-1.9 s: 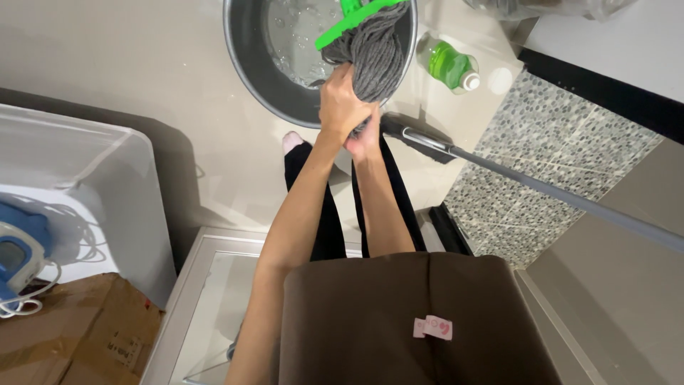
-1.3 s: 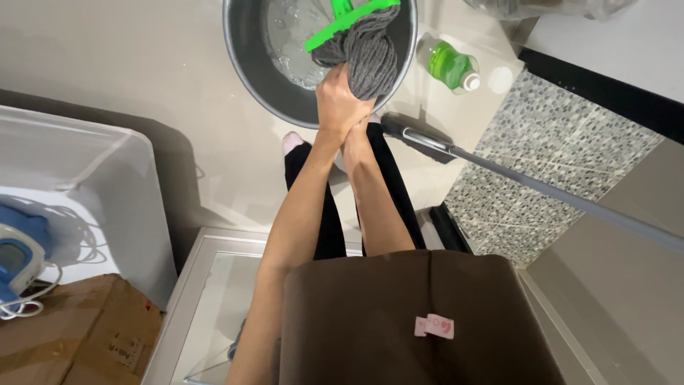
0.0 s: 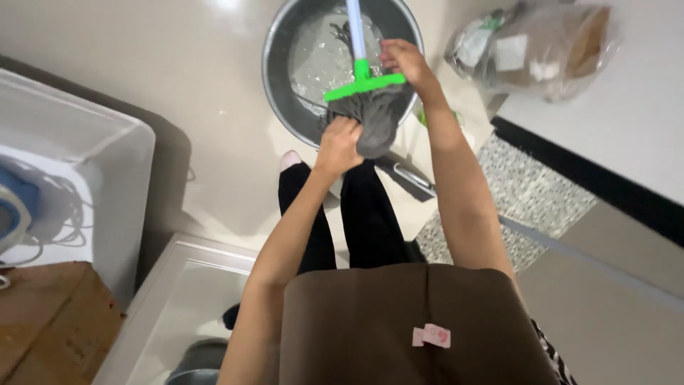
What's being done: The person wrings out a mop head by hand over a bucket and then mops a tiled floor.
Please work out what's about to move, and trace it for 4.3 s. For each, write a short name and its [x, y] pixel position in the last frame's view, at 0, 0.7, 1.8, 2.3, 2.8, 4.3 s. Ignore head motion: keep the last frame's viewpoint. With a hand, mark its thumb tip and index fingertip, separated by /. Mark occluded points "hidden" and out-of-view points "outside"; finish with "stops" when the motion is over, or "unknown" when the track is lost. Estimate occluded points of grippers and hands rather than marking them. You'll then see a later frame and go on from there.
string mop with green head and pale blue handle: [364, 86] [327, 73] outside outside hidden hidden
left hand: [359, 150]/[360, 131] [296, 145]/[306, 127] outside outside unknown
right hand: [390, 50]/[385, 44] outside/[312, 2] outside outside unknown

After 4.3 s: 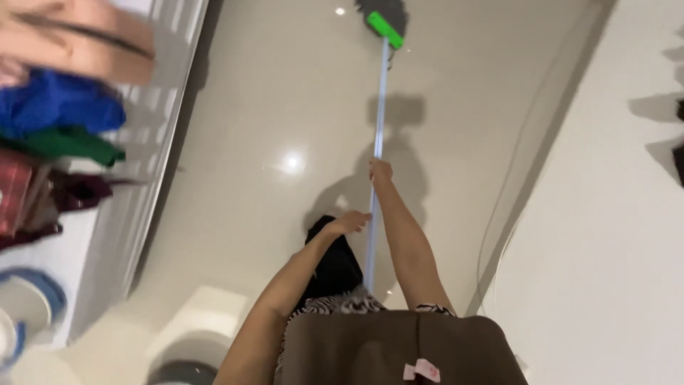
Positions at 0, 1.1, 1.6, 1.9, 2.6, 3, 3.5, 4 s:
string mop with green head and pale blue handle: [381, 118] [303, 202] [328, 86] [350, 6] [315, 84] [272, 164] [291, 143] [350, 15]
left hand: [366, 209]/[369, 214] [267, 343]/[269, 341] [310, 199]/[309, 210] [340, 104]/[339, 115] [269, 204]/[269, 208] [214, 314]/[216, 315] [238, 285]/[239, 291] [335, 131]/[334, 144]
right hand: [370, 158]/[369, 165] [294, 235]/[294, 241] [315, 151]/[318, 148] [341, 73]/[347, 67] [291, 153]/[303, 144] [241, 224]/[243, 225] [266, 202]/[270, 200] [339, 83]/[355, 78]

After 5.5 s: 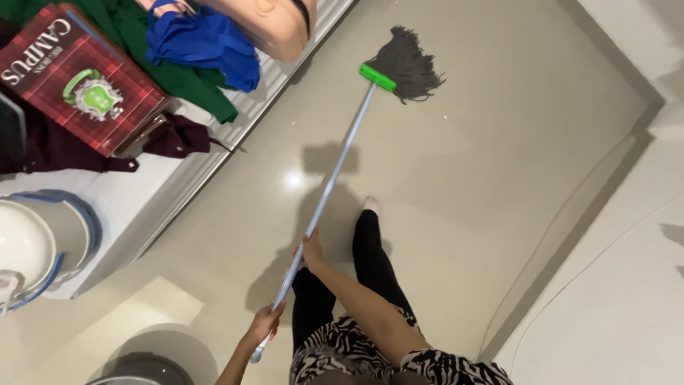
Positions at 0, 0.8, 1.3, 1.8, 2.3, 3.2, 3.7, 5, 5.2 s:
string mop with green head and pale blue handle: [338, 168] [391, 33] [410, 7] [355, 91] [312, 139] [392, 4] [394, 13] [343, 64] [374, 21]
left hand: [284, 302]/[278, 318] [360, 140]/[353, 155] [386, 75]/[379, 92] [305, 211]/[302, 225] [262, 292]/[261, 308] [367, 77]/[359, 80] [364, 86]/[356, 94] [301, 178]/[293, 182] [339, 110]/[329, 115]
right hand: [305, 234]/[316, 225] [376, 109]/[384, 103] [417, 136]/[413, 134] [348, 161]/[344, 138] [281, 230]/[278, 226] [397, 85]/[393, 68] [407, 115]/[407, 97] [324, 150]/[309, 138] [376, 126]/[369, 102]

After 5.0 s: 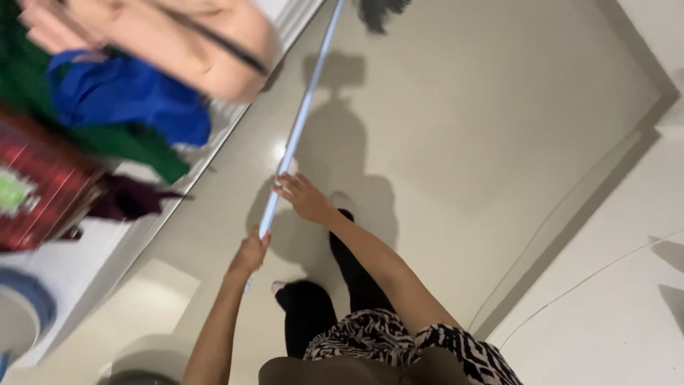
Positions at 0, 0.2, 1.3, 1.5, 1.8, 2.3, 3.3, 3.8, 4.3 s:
string mop with green head and pale blue handle: [311, 91] [347, 36] [313, 124] [287, 161] [284, 158] [345, 45] [333, 114] [296, 174] [365, 58]
left hand: [269, 232]/[262, 231] [308, 150]/[298, 153] [254, 281]/[245, 278] [225, 331]/[218, 329] [226, 336]/[219, 335] [310, 154]/[299, 151] [270, 253]/[264, 247] [229, 341]/[224, 338] [322, 162]/[312, 162]
right hand: [294, 196]/[275, 187] [353, 163]/[343, 138] [301, 215]/[286, 201] [256, 255]/[244, 249] [250, 256]/[245, 253] [369, 158]/[368, 134] [307, 190]/[291, 173] [260, 268]/[254, 261] [363, 166]/[359, 138]

